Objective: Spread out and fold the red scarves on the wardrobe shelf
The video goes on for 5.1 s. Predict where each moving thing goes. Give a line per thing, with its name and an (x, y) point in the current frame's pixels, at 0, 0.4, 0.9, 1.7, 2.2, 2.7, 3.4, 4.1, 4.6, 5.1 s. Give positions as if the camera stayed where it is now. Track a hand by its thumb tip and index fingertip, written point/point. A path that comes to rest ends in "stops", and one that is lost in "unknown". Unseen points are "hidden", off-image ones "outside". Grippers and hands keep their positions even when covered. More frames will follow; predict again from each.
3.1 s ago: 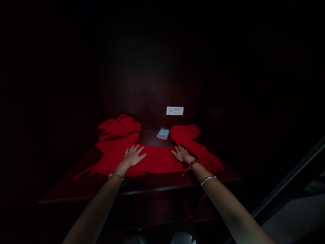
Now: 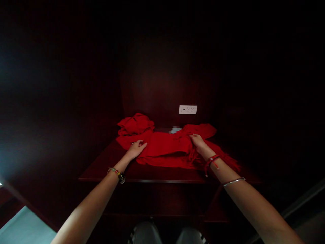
red fringed scarf: (164, 148) (165, 153) (156, 154) (161, 155) (162, 154) (164, 155) (158, 155) (152, 156) (150, 155) (152, 156)
left hand: (146, 143)/(144, 141) (149, 150)/(145, 145) unknown
right hand: (188, 137)/(184, 138) (192, 152)/(190, 150) (190, 153)/(190, 151) (185, 150)/(183, 144) (198, 145)/(194, 142) (185, 163)/(183, 155) (185, 144)/(181, 144) unknown

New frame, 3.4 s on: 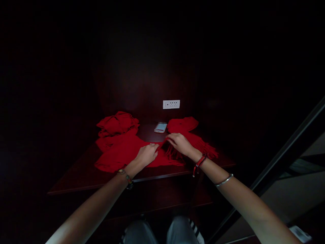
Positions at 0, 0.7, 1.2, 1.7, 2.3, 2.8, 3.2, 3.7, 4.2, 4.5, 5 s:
red fringed scarf: (142, 154) (136, 156) (134, 155) (137, 156) (144, 153) (143, 156) (143, 159) (142, 160) (146, 160) (147, 151) (151, 140)
left hand: (157, 153)/(157, 147) (107, 145)/(105, 139) (120, 150)/(130, 137) (117, 149)/(120, 137) (134, 146)/(136, 141) (123, 146)/(129, 146) (119, 154)/(126, 155) (153, 147)/(152, 149) (159, 152)/(157, 152) (155, 146)/(153, 147) (156, 134)/(151, 137)

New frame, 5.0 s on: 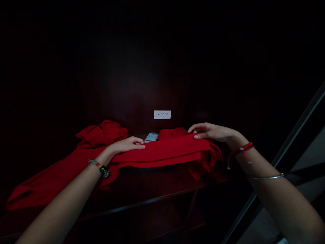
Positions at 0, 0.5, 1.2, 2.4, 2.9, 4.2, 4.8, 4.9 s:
red fringed scarf: (140, 155) (136, 170) (136, 172) (137, 178) (137, 178) (132, 167) (132, 171) (132, 171)
left hand: (145, 148)/(140, 151) (136, 164)/(134, 160) (141, 168)/(145, 168) (144, 185)/(150, 188) (150, 173)/(151, 173) (142, 166)/(147, 166) (143, 178)/(146, 179) (146, 177)/(144, 178)
right hand: (194, 139)/(188, 136) (182, 155)/(177, 150) (186, 164)/(181, 162) (188, 171)/(185, 171) (176, 173)/(168, 167) (163, 168)/(157, 165) (167, 173)/(162, 172) (166, 173)/(161, 172)

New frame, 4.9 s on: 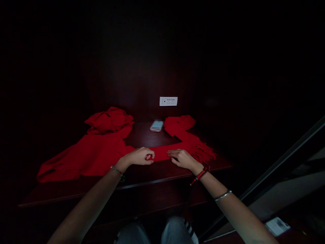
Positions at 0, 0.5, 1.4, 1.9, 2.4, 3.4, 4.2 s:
red fringed scarf: (139, 155) (138, 154) (138, 154) (140, 154) (141, 154) (140, 150) (143, 149)
left hand: (152, 161)/(151, 161) (156, 157)/(158, 149) (156, 158)/(156, 148) (156, 159)/(156, 149) (156, 157)/(158, 149) (158, 152)/(161, 148) (153, 153)/(155, 151)
right hand: (172, 158)/(166, 157) (166, 154)/(163, 147) (163, 155)/(163, 147) (175, 146)/(172, 143) (184, 144)/(184, 144) (193, 138)/(191, 137) (202, 151)/(199, 149)

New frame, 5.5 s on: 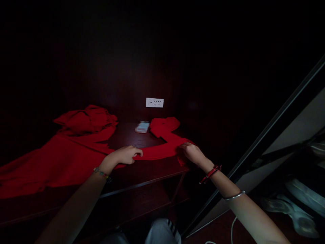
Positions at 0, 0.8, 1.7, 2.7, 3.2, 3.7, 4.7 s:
red fringed scarf: (127, 155) (125, 157) (124, 157) stops
left hand: (132, 160)/(141, 158) (144, 157)/(144, 155) (141, 158)/(141, 148) (140, 158)/(140, 149) (140, 158)/(140, 148) (140, 158)/(140, 149) (105, 155)/(109, 153)
right hand: (184, 150)/(179, 149) (158, 158)/(153, 155) (155, 156)/(156, 148) (144, 155)/(144, 147) (161, 149)/(161, 142) (163, 149)/(162, 141) unknown

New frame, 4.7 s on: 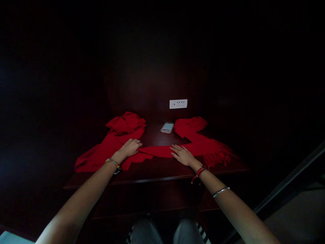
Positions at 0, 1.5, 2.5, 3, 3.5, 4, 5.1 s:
left hand: (138, 150)/(141, 148) (110, 155)/(117, 147) (131, 157)/(139, 152) (133, 158)/(139, 152) (139, 158)/(143, 154) (147, 157)/(148, 150) (146, 157)/(147, 149)

